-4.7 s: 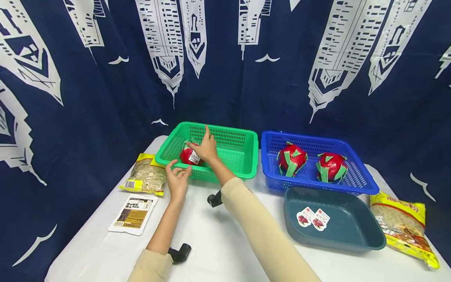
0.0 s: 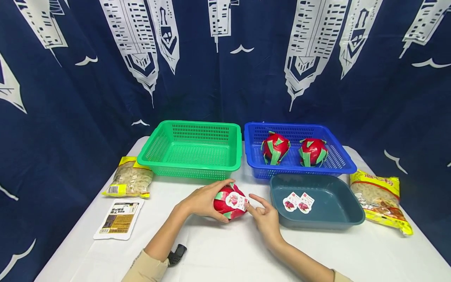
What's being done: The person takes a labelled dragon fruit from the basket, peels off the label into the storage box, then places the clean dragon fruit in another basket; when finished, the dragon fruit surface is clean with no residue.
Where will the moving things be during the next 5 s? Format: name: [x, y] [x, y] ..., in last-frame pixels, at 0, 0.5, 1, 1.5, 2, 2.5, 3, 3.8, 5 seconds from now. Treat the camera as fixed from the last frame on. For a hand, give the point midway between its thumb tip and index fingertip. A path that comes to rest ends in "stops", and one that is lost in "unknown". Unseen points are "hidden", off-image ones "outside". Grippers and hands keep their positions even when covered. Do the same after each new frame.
red dragon fruit with green leaves: [228, 202] [229, 202] [226, 198] [230, 200] [230, 200] [230, 199] [230, 198] [233, 198] [304, 155]
white fruit label sticker: [237, 201] [238, 202] [244, 201] [316, 194] [319, 207] stops
left hand: [237, 200] [237, 200] [235, 197] [236, 198] [236, 197] [236, 197] [236, 197] [241, 195] [310, 151]
right hand: [252, 199] [251, 200] [262, 197] [327, 184] [322, 197] [319, 203] [320, 204] [346, 154] [345, 160]

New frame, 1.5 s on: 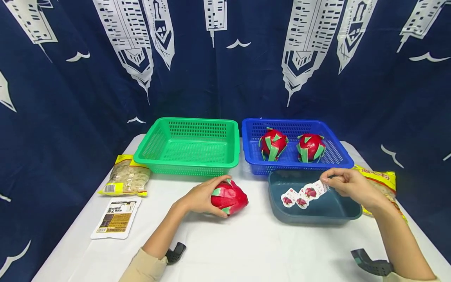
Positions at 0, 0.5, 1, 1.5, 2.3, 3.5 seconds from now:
red dragon fruit with green leaves: [228, 197] [228, 197] [228, 196] [228, 196] [231, 196] [301, 152]
white fruit label sticker: [314, 190] [317, 203] stops
left hand: [235, 196] [234, 195] [234, 194] [234, 194] [239, 193] [308, 147]
right hand: [325, 180] [320, 193] [317, 199] [318, 200] [344, 150] [342, 156]

